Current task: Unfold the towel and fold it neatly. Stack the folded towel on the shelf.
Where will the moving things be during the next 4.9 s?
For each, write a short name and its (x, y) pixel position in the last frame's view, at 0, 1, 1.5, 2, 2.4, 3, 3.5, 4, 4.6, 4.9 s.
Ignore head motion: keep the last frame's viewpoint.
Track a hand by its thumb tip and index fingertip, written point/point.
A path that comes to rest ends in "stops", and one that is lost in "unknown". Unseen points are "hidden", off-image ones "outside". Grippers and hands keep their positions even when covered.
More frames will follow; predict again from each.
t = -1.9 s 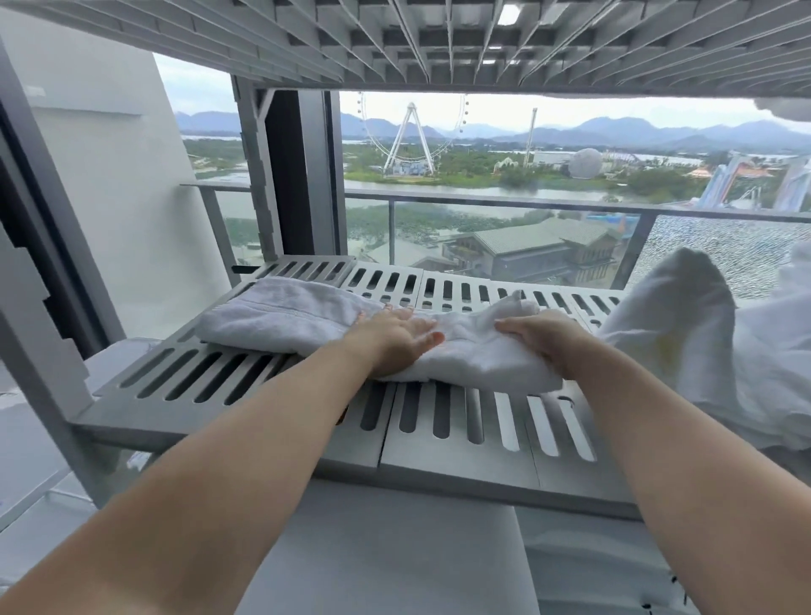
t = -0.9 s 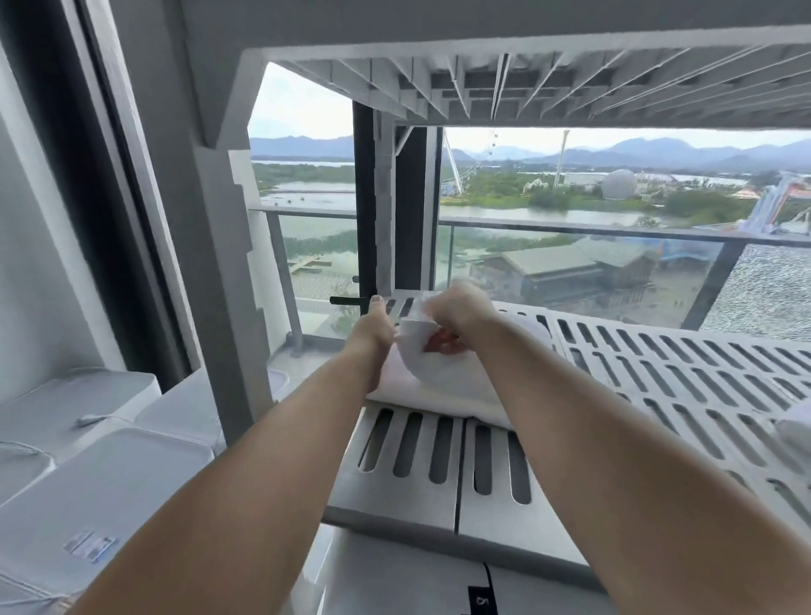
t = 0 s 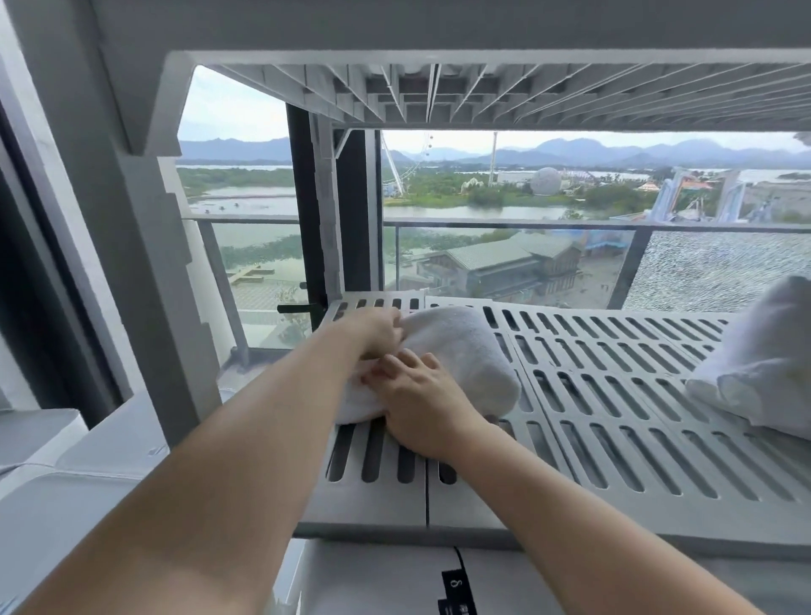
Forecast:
white hand towel: (450, 355) (653, 323) outside outside outside outside outside outside stops
white hand towel with a faint yellow stain: (760, 361) (760, 361) (760, 361) (760, 361) (760, 361) (760, 361) (760, 361) (760, 361) (778, 383) (717, 366)
left hand: (399, 332)/(399, 321) (745, 373)/(722, 305) outside outside outside outside outside outside (749, 368)/(734, 362) (663, 333)/(667, 339)
right hand: (392, 401)/(366, 378) outside outside outside outside outside outside outside outside/(789, 345) (760, 323)/(755, 329)

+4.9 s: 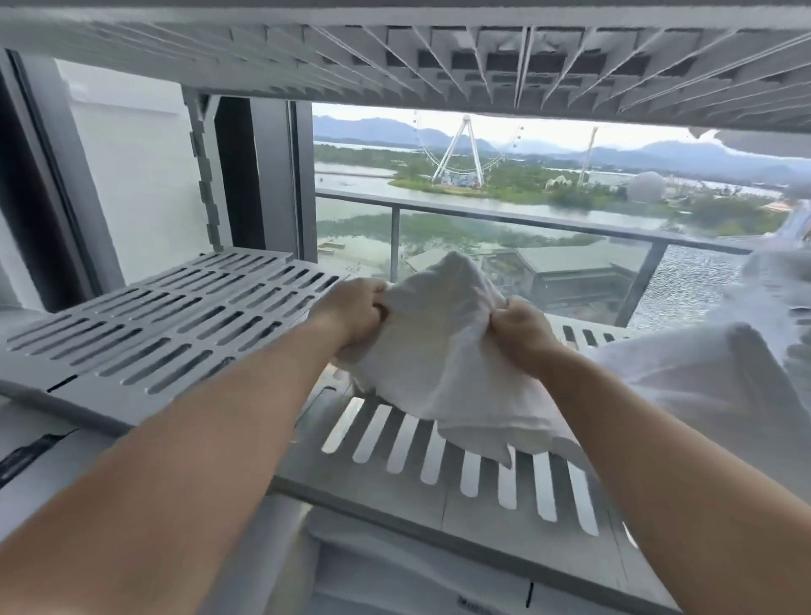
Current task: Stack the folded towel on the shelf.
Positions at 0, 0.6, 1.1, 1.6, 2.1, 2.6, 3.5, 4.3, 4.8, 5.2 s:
white hand towel with a faint yellow stain: (441, 349) (346, 326) (346, 352) (319, 334) (306, 334) (329, 336) (319, 325) (397, 269) (400, 309) (396, 314)
left hand: (377, 304)/(385, 311) (229, 269)/(242, 282) (297, 310)/(300, 309) (276, 333)/(297, 323) (272, 301)/(278, 295) (269, 328)/(282, 331) (293, 262)/(288, 261) (316, 260)/(327, 262) (301, 322)/(330, 326) (273, 330)/(295, 331)
right hand: (499, 315)/(496, 321) (407, 300)/(407, 311) (345, 316)/(367, 326) (351, 363)/(351, 354) (396, 352)/(385, 339) (354, 384)/(403, 350) (393, 327)/(401, 320) (465, 299)/(465, 300) (470, 352)/(464, 321) (492, 354)/(482, 344)

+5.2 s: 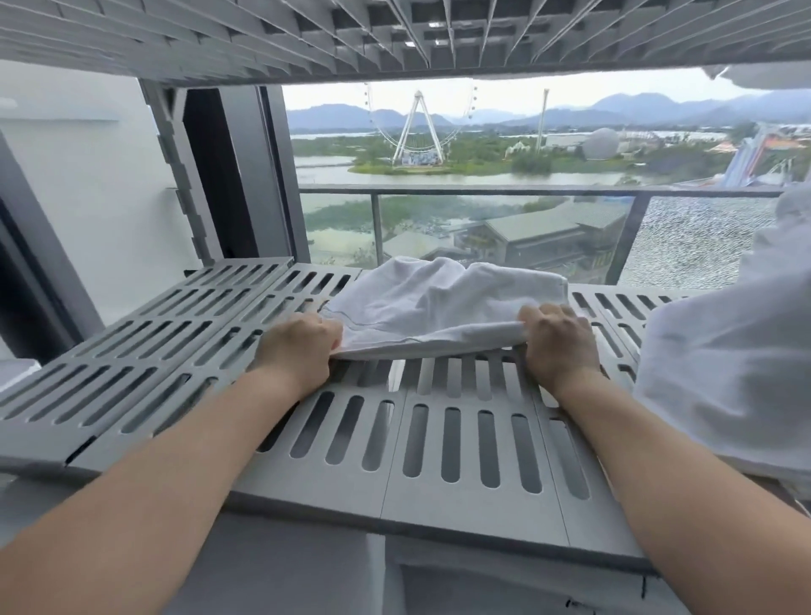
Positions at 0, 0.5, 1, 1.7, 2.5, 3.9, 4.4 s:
white hand towel with a faint yellow stain: (437, 308) (420, 306) (421, 312) (438, 294) (443, 321) (492, 346) (494, 340)
left hand: (305, 346)/(328, 343) (482, 350)/(486, 337) (476, 339)/(479, 342) (500, 279)/(485, 305) (539, 420)/(563, 406) (614, 396)/(616, 390) (612, 420)/(625, 391)
right hand: (544, 335)/(530, 326) (527, 323)/(527, 329) (549, 297)/(560, 319) (517, 267)/(524, 275) (583, 339)/(586, 327) (631, 412)/(618, 421) (639, 409)/(618, 413)

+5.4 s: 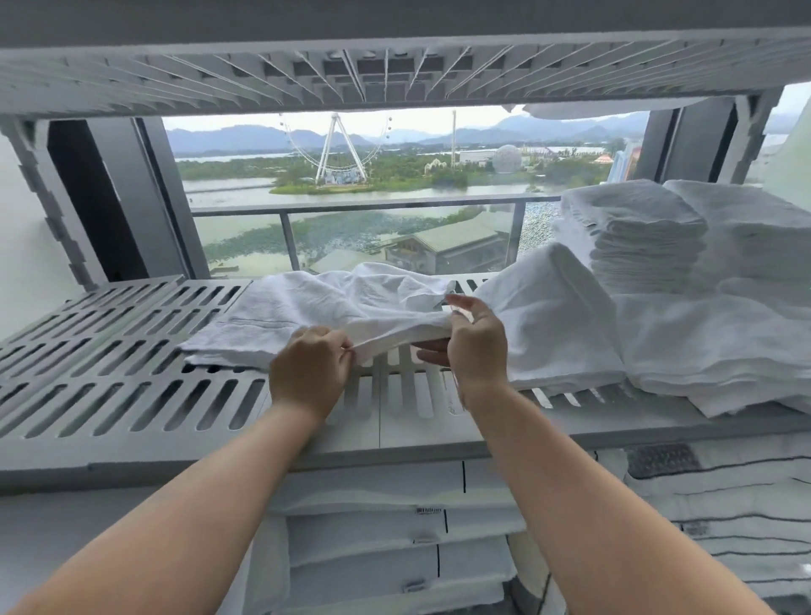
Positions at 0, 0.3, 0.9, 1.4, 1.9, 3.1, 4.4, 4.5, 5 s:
white hand towel with a faint yellow stain: (336, 311) (325, 304) (318, 309) (334, 311) (311, 309) (296, 306) (350, 285) (352, 277) (344, 266)
left hand: (348, 347)/(343, 349) (337, 354)/(328, 348) (314, 364)/(317, 358) (315, 343)/(306, 339) (216, 346)/(228, 338) (200, 350)/(213, 360) (310, 287)/(312, 295) (281, 274)/(286, 281) (201, 284)/(210, 293)
right hand: (457, 319)/(442, 299) (452, 276)/(440, 261) (450, 282)/(439, 268) (458, 304)/(446, 292) (329, 305)/(319, 310) (302, 328)/(292, 332) (395, 280)/(376, 272) (407, 275)/(391, 263) (461, 278)/(457, 281)

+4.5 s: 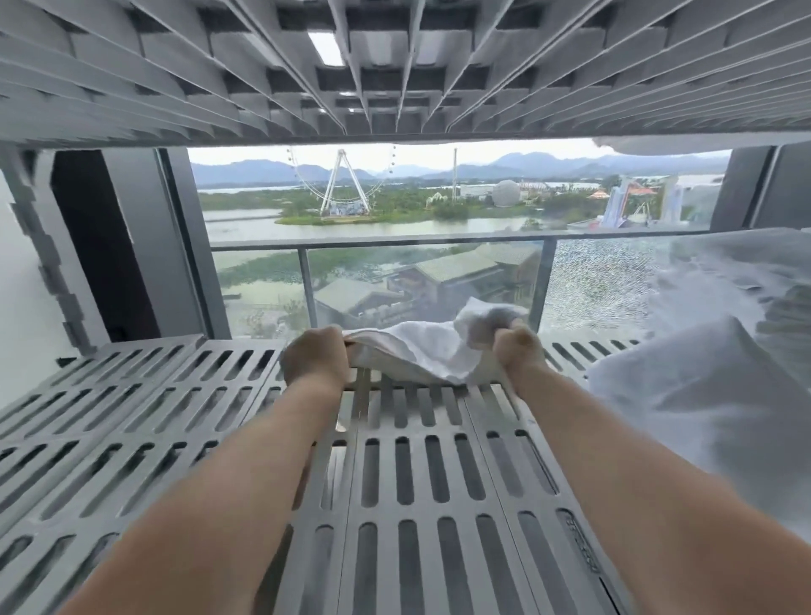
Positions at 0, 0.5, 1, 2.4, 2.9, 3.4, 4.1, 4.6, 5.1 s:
white hand towel with a faint yellow stain: (424, 349) (416, 334) (417, 382) (315, 608) outside outside (375, 515) (386, 468) (388, 473)
left hand: (333, 344)/(336, 351) (230, 361)/(241, 371) (190, 440)/(212, 445) outside outside outside (350, 412)/(341, 415) (311, 374)/(290, 356) (319, 365)/(301, 350)
right hand: (499, 347)/(476, 331) (566, 351)/(554, 352) (601, 400)/(579, 383) outside outside outside (411, 429)/(402, 423) (426, 382)/(435, 363) (360, 431)/(356, 396)

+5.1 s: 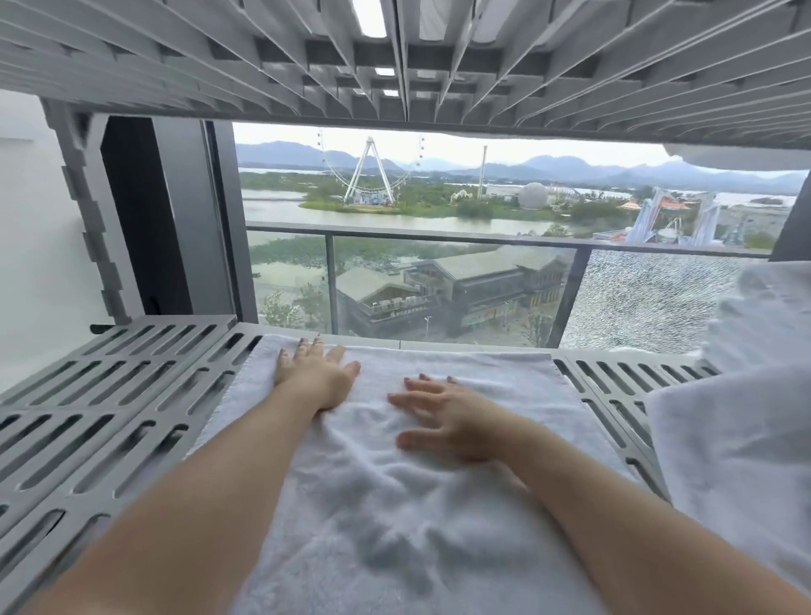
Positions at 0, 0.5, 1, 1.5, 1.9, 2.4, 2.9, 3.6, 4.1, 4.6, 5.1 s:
white hand towel with a faint yellow stain: (418, 482) (408, 444) (411, 466) (417, 555) (415, 566) (416, 564) (421, 573) (422, 550) (420, 567) outside outside
left hand: (354, 360)/(335, 341) (357, 353)/(345, 335) (307, 343)/(321, 348) (252, 468)/(273, 467) (243, 483)/(263, 479) (268, 503)/(290, 483) (266, 490)/(278, 507) (383, 442)/(351, 399) (364, 460)/(357, 432) outside outside
right hand: (398, 436)/(393, 397) (484, 358)/(474, 350) (526, 360)/(509, 363) (587, 490)/(559, 488) (594, 511)/(587, 501) (609, 511)/(594, 503) (617, 515)/(595, 502) (479, 445)/(500, 409) (484, 503)/(497, 451) outside outside

